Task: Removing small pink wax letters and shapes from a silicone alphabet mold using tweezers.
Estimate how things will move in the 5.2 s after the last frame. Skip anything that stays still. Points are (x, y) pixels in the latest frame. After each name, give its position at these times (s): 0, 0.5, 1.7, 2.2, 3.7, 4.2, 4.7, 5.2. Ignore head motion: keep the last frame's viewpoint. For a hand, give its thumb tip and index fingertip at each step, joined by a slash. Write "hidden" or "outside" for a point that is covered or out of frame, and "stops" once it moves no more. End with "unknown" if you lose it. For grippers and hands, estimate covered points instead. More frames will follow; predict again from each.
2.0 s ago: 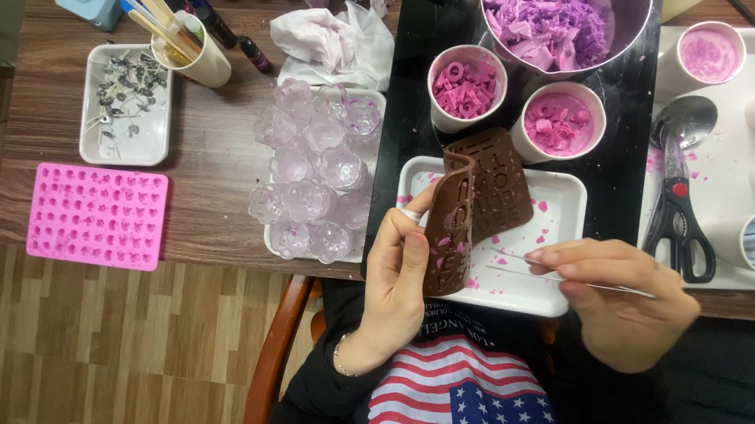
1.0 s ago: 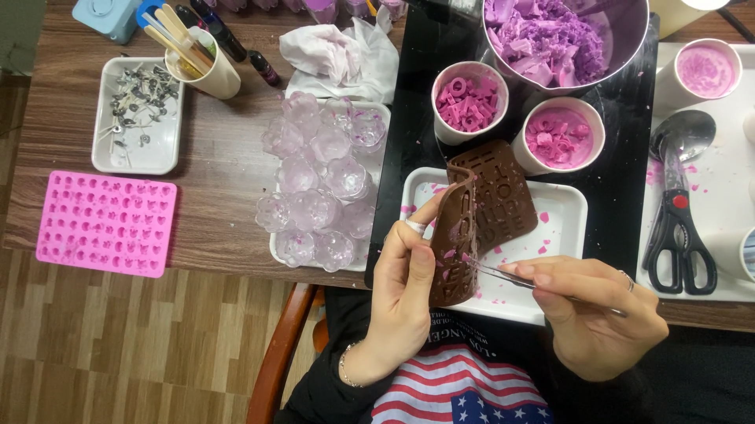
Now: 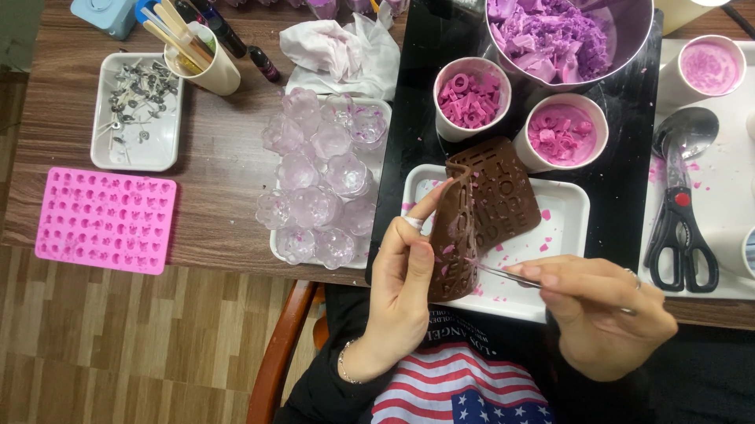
brown silicone alphabet mold: (474, 216) (472, 213) (471, 218) (453, 207) (454, 204) (444, 203) (440, 215) (443, 226)
metal tweezers: (549, 287) (557, 281) (568, 264) (551, 279) (560, 258) (590, 252) (566, 259) (558, 267)
left hand: (423, 240)/(431, 252) (416, 232)/(439, 217) (403, 229)/(421, 236) (365, 223)/(375, 239) (421, 248)/(409, 199) (395, 243)/(380, 195) (386, 244)/(387, 191) (391, 251)/(392, 197)
right hand: (545, 275)/(552, 269) (549, 269)/(554, 261) (571, 261)/(567, 255) (545, 286)/(544, 271) (544, 259)/(551, 253) (582, 251)/(582, 233) (561, 253)/(561, 249) (549, 256)/(554, 250)

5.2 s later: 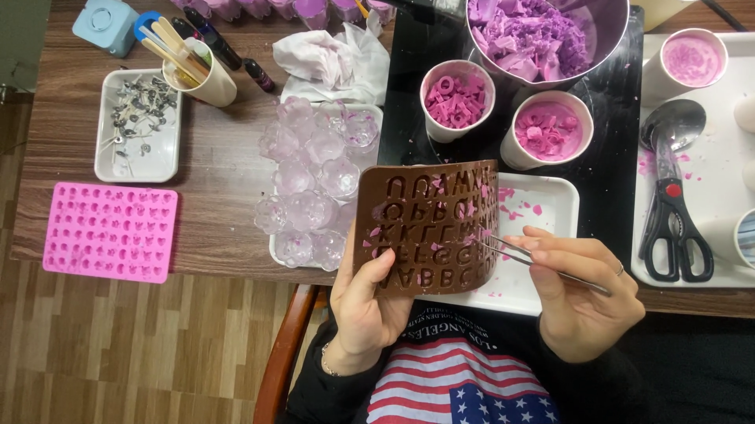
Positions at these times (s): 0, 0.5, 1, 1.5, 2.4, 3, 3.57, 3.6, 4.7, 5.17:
brown silicone alphabet mold: (434, 227) (438, 234) (469, 224) (479, 221) (462, 206) (452, 203) (459, 209) (459, 209) (486, 245) (485, 252)
metal tweezers: (545, 264) (552, 262) (565, 257) (565, 247) (559, 265) (594, 240) (610, 254) (614, 254) (556, 248) (570, 259)
left hand: (384, 253)/(384, 201) (385, 262)/(387, 206) (404, 256)/(449, 202) (420, 235)/(460, 214) (402, 221)/(421, 184) (393, 214)/(397, 174) (423, 214)/(419, 175) (424, 213)/(418, 174) (475, 249)/(447, 188) (478, 248)/(453, 179)
right hand: (536, 253)/(541, 247) (544, 256)/(545, 249) (558, 244)/(567, 239) (557, 241)/(559, 233) (543, 270)/(548, 258) (594, 235)/(572, 224) (646, 249)/(584, 228) (660, 252)/(590, 230) (549, 246)/(556, 233) (573, 255)/(576, 246)

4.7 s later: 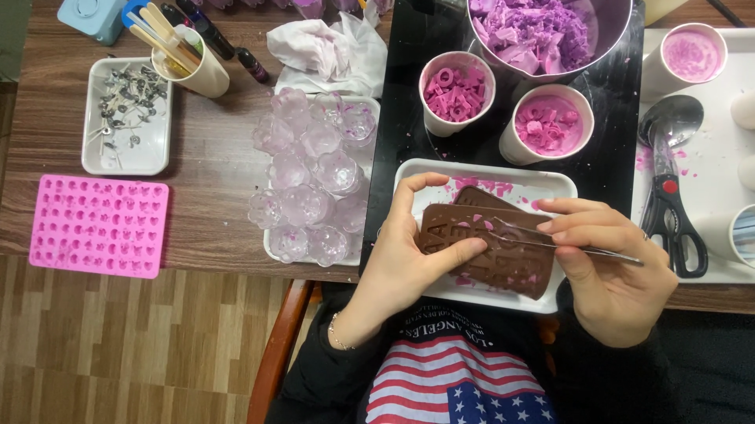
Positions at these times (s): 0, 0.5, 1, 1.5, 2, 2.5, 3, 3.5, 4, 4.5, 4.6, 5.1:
brown silicone alphabet mold: (490, 241) (490, 250) (489, 255) (487, 255) (489, 253) (488, 255) stops
metal tweezers: (562, 245) (576, 256) (551, 249) (546, 255) (552, 259) (537, 258) (534, 252) (552, 246) (542, 218) (537, 212) (546, 215) (569, 238)
left hand: (478, 245)/(449, 183) (482, 246)/(456, 174) (481, 249)/(463, 187) (481, 243)/(460, 190) (478, 246)/(461, 192) stops
right hand: (555, 243)/(562, 230) (579, 252)/(583, 243) (547, 245)/(553, 240) (534, 251)/(543, 244) (541, 261)/(550, 254) (534, 270)/(544, 265) (528, 260)/(535, 253) (539, 245)/(550, 243) (540, 232)/(544, 226) (545, 241)/(537, 232) (553, 243)/(548, 241) (559, 231)/(567, 227)

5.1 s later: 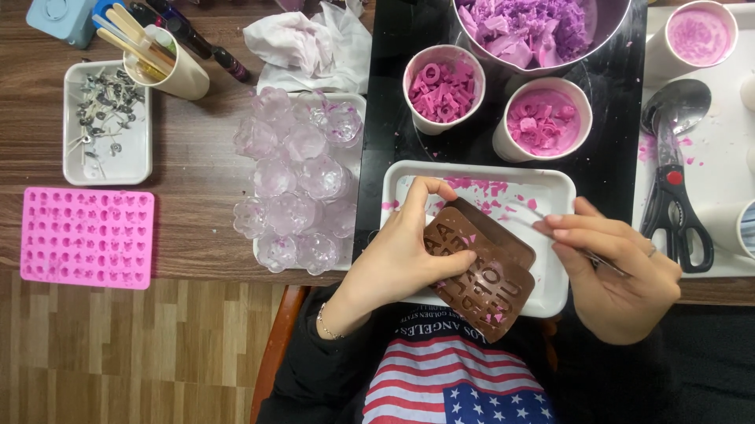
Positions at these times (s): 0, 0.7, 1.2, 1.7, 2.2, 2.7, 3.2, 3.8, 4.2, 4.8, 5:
brown silicone alphabet mold: (481, 264) (482, 265) (486, 263) (476, 264) (470, 270) (511, 194) (491, 179) (469, 194) (464, 205) (454, 196) (453, 194)
metal tweezers: (564, 238) (541, 246) (549, 226) (540, 243) (550, 226) (648, 232) (604, 240) (614, 245) (656, 249) (593, 277) (593, 265)
left hand: (471, 258)/(452, 197) (475, 259)/(455, 196) (478, 252)/(460, 193) (462, 261)/(443, 206) (450, 276)/(443, 230) (475, 211)/(454, 175) (464, 207)/(440, 138) (471, 240)/(471, 205) (451, 228)/(459, 205) (434, 215)/(441, 196) (434, 216)/(439, 194)
right hand: (553, 231)/(562, 227) (533, 244)/(534, 233) (542, 230)/(546, 217) (531, 240)/(535, 230) (543, 229)/(553, 214) (618, 224)/(604, 217) (537, 227)/(538, 210) (605, 236)/(580, 206) outside/(686, 221) (563, 271)/(574, 253) (562, 256)/(576, 239)

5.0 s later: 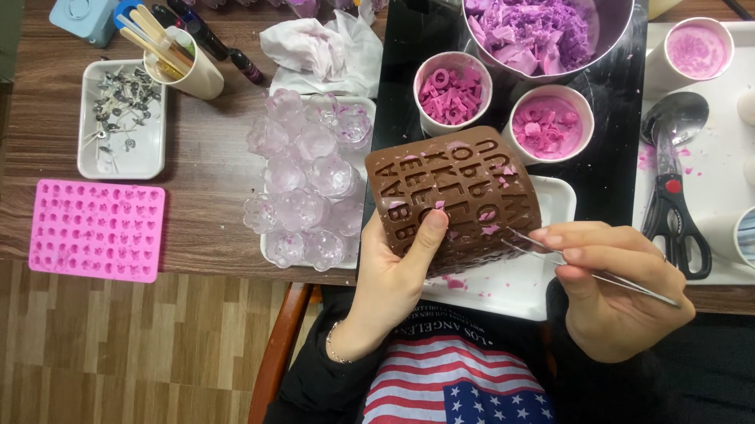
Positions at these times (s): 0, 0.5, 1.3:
brown silicone alphabet mold: (457, 198) (455, 192) (461, 183)
metal tweezers: (590, 270) (573, 266) (573, 266)
left hand: (439, 219)/(443, 198) (452, 226)/(449, 199) (466, 225)/(460, 200)
right hand: (560, 260)/(574, 244) (543, 253)/(558, 241) (541, 255)/(556, 246)

